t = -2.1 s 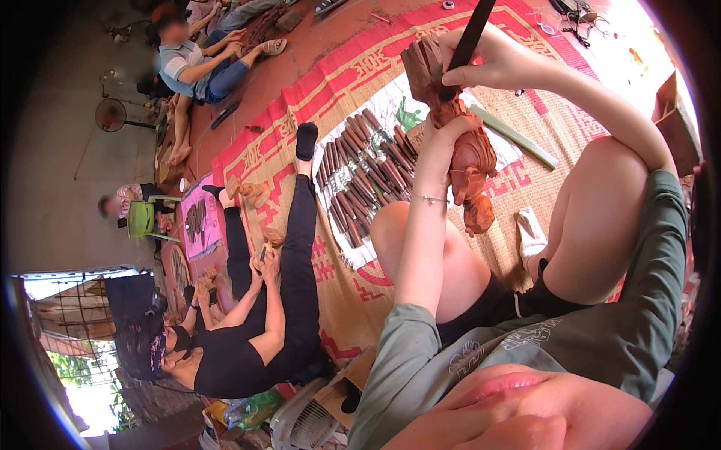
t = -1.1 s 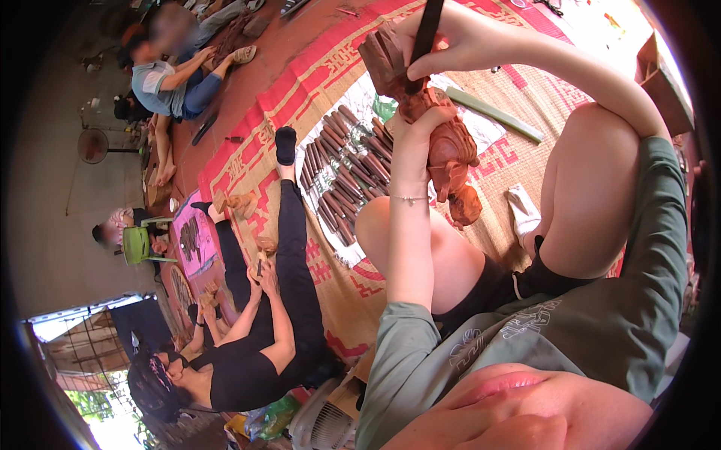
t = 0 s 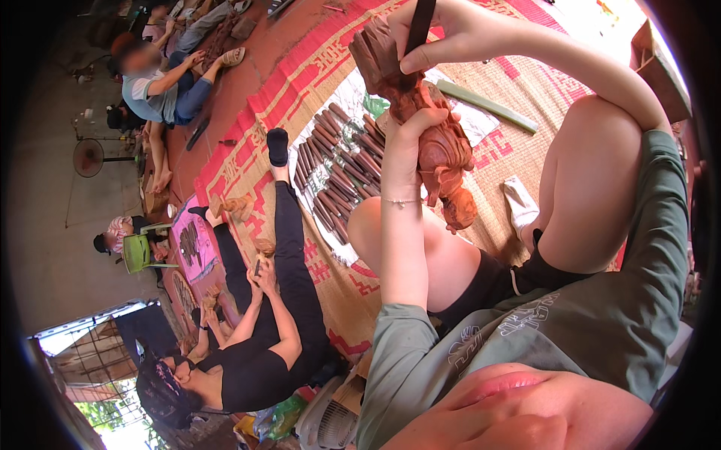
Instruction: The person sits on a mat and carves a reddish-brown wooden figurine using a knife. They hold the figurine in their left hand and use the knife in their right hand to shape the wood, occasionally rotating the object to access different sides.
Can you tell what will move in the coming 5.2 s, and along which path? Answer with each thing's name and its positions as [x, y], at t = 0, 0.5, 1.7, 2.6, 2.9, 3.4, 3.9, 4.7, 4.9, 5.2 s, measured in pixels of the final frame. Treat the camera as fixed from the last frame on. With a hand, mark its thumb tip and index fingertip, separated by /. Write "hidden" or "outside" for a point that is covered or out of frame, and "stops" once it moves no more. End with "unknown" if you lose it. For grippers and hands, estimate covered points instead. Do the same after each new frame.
reddish-brown carved wooden figurine: [428, 124] [433, 121] [423, 118] [414, 119] [412, 117] [412, 116] [407, 116] [414, 115] [420, 116] [422, 117]
long dark metal carving knife: [420, 25] [433, 21] [425, 16] [434, 5] [433, 9] [428, 11] [424, 12] [434, 10] [434, 5] [432, 3]
left hand: [440, 113]/[434, 99] [436, 106]/[440, 98] [421, 107]/[425, 87] [416, 116]/[425, 91] [413, 127]/[426, 86] [412, 130]/[420, 82] [394, 126]/[411, 81] [401, 119]/[424, 83] [404, 115]/[430, 84] [405, 116]/[432, 84]
right hand: [409, 67]/[413, 58] [417, 70]/[422, 58] [404, 65]/[407, 55] [411, 53]/[414, 43] [410, 64]/[412, 54] [414, 68]/[415, 57] [395, 67]/[396, 54] [398, 61]/[403, 55] [403, 55]/[404, 47] [406, 50]/[413, 40]

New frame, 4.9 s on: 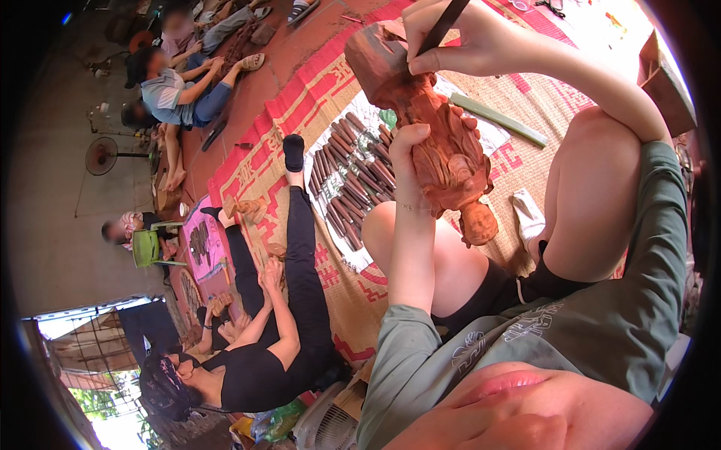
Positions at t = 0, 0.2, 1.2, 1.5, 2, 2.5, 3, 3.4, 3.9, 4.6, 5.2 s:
reddish-brown carved wooden figurine: [433, 126] [434, 127] [432, 121] [434, 124] [430, 125] [426, 124] [426, 124] [426, 128] [426, 127] [421, 126] [415, 122]
long dark metal carving knife: [446, 22] [444, 20] [463, 23] [469, 21] [472, 18] [474, 16] [459, 13] [454, 24] [463, 26] [519, 43] [503, 34]
left hand: [418, 124]/[442, 96] [418, 126]/[444, 96] [428, 137]/[442, 92] [436, 141]/[447, 94] [436, 145]/[442, 96] [432, 141]/[439, 98] [429, 141]/[447, 106] [428, 145]/[433, 97] [431, 146]/[433, 96] [447, 145]/[439, 106] [432, 148]/[429, 98]
right hand: [418, 68]/[419, 61] [421, 64]/[427, 54] [431, 71]/[435, 62] [442, 79]/[446, 68] [426, 91]/[434, 72] [425, 82]/[434, 63] [419, 83]/[429, 65] [425, 81]/[427, 71] [435, 87]/[434, 79] [446, 104]/[444, 95] [435, 90]/[432, 80]

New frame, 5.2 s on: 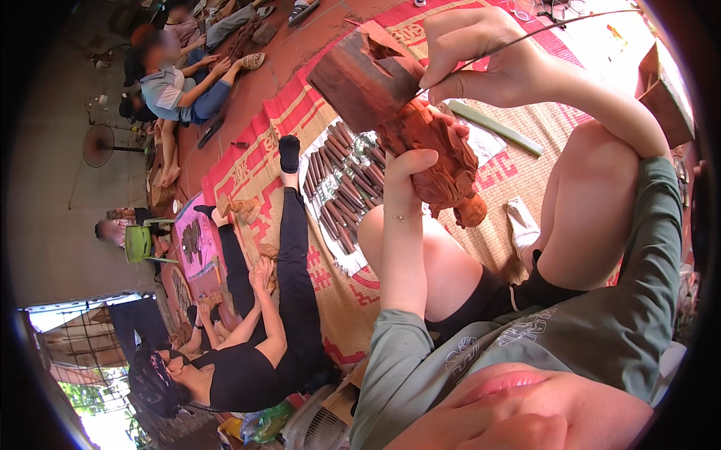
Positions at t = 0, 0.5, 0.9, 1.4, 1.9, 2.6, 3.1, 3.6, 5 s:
reddish-brown carved wooden figurine: [415, 128] [418, 129] [416, 132] [407, 134] [420, 126] [425, 126] [424, 132] [432, 118] [433, 115]
long dark metal carving knife: [507, 45] [481, 45] [464, 34] [457, 38] [454, 34] [471, 36] [446, 30] [458, 28] [438, 29]
left hand: [430, 154]/[429, 105] [426, 150]/[432, 101] [415, 143]/[429, 105] [392, 125]/[415, 102] [399, 113]/[426, 93] [406, 115]/[439, 95] [411, 112]/[435, 103] [452, 111]/[419, 91] [392, 99]/[431, 83]
right hand: [437, 97]/[435, 87] [435, 89]/[434, 82] [437, 67]/[438, 57] [439, 66]/[430, 61] [431, 66]/[413, 60] [438, 64]/[421, 60] [432, 52]/[432, 59] [444, 20]/[447, 38] [431, 33]/[423, 29]

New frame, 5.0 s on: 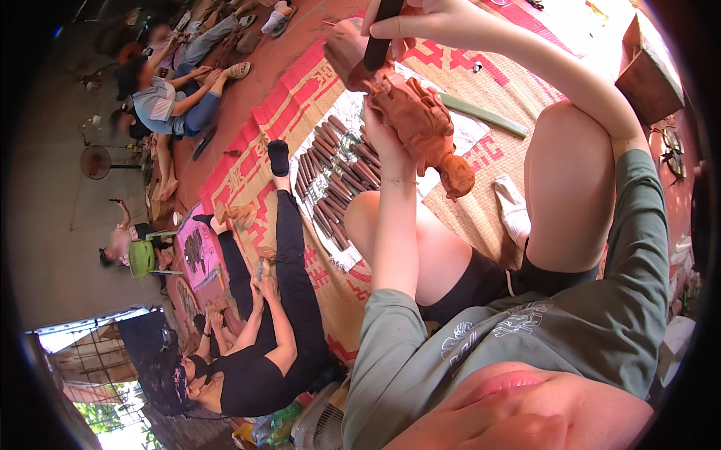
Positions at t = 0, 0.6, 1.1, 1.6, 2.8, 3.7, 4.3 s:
reddish-brown carved wooden figurine: [402, 106] [376, 123] [382, 115] [389, 117] [398, 100] [403, 112] [406, 114]
long dark metal carving knife: [385, 22] [382, 23] [387, 41] [391, 44] outside stops
left hand: [360, 94]/[398, 75] [314, 113]/[362, 85] [331, 95]/[359, 83] [336, 101]/[370, 82] [372, 92]/[385, 86] [389, 93]/[396, 93] [395, 98]/[399, 97]
right hand: [377, 28]/[372, 25] outside [383, 24]/[384, 33] [381, 48]/[380, 49] [402, 5]/[396, 17] stops

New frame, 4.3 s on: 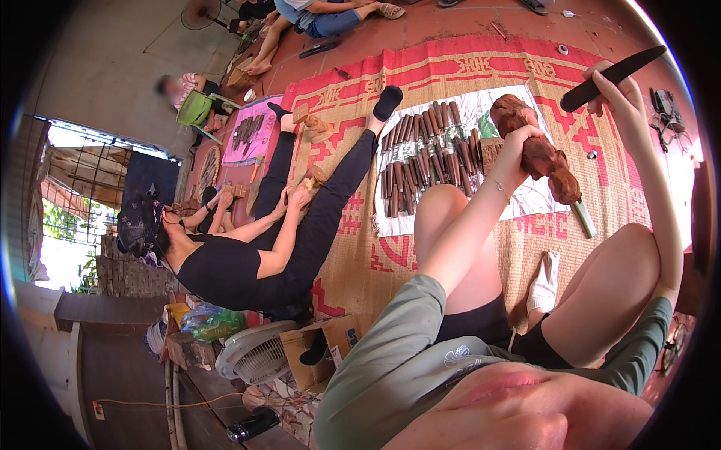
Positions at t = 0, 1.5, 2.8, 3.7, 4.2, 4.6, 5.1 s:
reddish-brown carved wooden figurine: [536, 148] [536, 147] [495, 149] [443, 180] [462, 244] [473, 238] [459, 247]
long dark metal carving knife: [612, 75] [575, 95] [564, 67] [562, 191] [567, 195] [562, 206] [565, 213]
left hand: [538, 131]/[540, 132] [549, 153]/[541, 124] [501, 144]/[497, 126] [432, 209]/[430, 187] [460, 254]/[469, 237] [459, 256]/[461, 234] [459, 248]/[451, 234]
right hand: [597, 74]/[585, 75] [562, 105]/[554, 96] [568, 73]/[560, 100] [563, 200]/[553, 218] [570, 211]/[561, 232] [561, 222]/[552, 240] [569, 228]/[557, 249]

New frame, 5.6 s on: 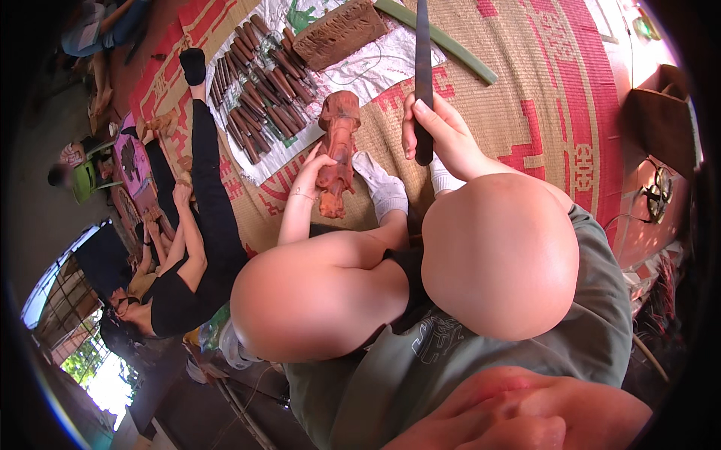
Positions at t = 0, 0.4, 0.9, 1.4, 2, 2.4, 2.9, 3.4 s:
reddish-brown carved wooden figurine: [337, 152] [366, 147] [351, 147] [350, 140] [352, 131] [337, 90] [310, 92] [308, 107]
long dark metal carving knife: [424, 77] [406, 83] [398, 87] [376, 117] [390, 106] [415, 76] [381, 118] [372, 127]
left hand: [328, 158]/[330, 156] [348, 154]/[358, 153] [336, 159]/[362, 145] [325, 151]/[348, 137] [365, 169]/[339, 128] [337, 88]/[322, 77] [269, 93]/[267, 103] [273, 125]/[274, 128]
right hand: [418, 101]/[405, 113] [391, 97]/[384, 106] [383, 97]/[376, 104] [367, 129]/[361, 143] [385, 113]/[373, 127] [404, 93]/[386, 90] [384, 122]/[378, 137] [372, 129]/[370, 141]

